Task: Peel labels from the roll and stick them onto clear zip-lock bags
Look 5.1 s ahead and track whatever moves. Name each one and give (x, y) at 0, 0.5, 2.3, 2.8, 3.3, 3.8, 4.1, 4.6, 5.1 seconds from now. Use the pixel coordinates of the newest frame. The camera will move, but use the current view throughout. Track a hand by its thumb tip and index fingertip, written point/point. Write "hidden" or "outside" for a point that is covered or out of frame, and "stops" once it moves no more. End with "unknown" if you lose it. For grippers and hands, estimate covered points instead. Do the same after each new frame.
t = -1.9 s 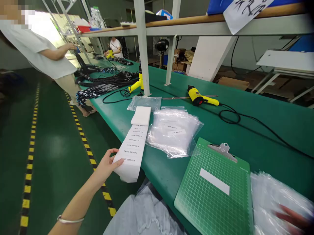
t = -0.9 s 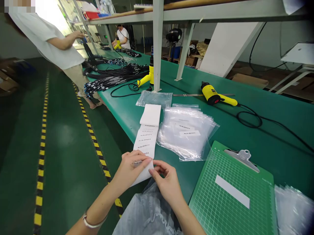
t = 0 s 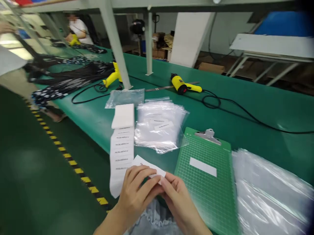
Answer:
white printed label: (149, 168) (254, 209) hidden (221, 184) (218, 174) (216, 174) (227, 166) (235, 134) (242, 138)
clear zip-lock bag: (272, 196) (272, 196) (272, 196) (201, 175) (201, 174) (200, 174) (198, 174) (199, 177) (200, 174)
left hand: (159, 188)/(160, 180) (226, 181)/(220, 175) (171, 139)/(173, 133) (198, 152)/(200, 138) (195, 152)/(198, 134) (193, 151)/(197, 134) (190, 151)/(198, 140) (190, 157)/(197, 140) (187, 160)/(197, 140)
right hand: (162, 178)/(151, 172) (283, 225)/(263, 215) unknown

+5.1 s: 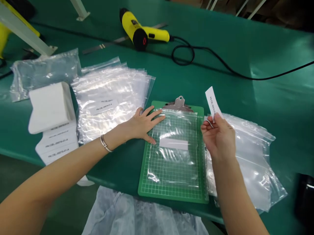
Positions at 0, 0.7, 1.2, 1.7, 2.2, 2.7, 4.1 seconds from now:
white printed label: (213, 104) (184, 149) (183, 150) (183, 150) (184, 150) (185, 151) (175, 145)
right hand: (214, 113)/(213, 116) (192, 151)/(189, 149) (191, 153)/(186, 151) (190, 153)/(188, 150) (191, 153)/(188, 149) (192, 155)/(190, 152) (180, 142)/(178, 145)

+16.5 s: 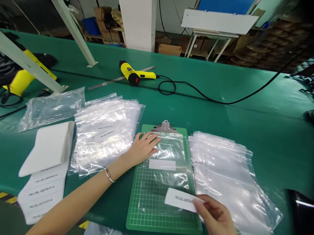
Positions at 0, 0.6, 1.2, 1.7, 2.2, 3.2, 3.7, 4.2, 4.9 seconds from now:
white printed label: (184, 200) (172, 191) (176, 168) (176, 169) (175, 166) (165, 164) stops
left hand: (159, 148)/(162, 138) (151, 161)/(154, 135) (149, 163)/(154, 138) (147, 166)/(153, 138) stops
right hand: (189, 195)/(185, 197) (180, 189)/(179, 190) (182, 168)/(182, 169) (182, 168)/(182, 169) (181, 164)/(180, 166) (169, 161)/(170, 165) (169, 162)/(170, 164) (167, 162)/(168, 164) (166, 161)/(168, 164)

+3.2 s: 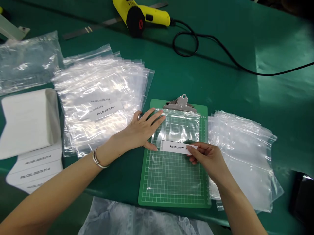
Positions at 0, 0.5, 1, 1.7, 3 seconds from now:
clear zip-lock bag: (176, 152) (176, 152) (176, 152) hidden (179, 159)
right hand: (186, 146)/(184, 148) (186, 147)/(184, 148) (183, 146)/(181, 147) (182, 146)/(181, 147) (195, 146)/(192, 130)

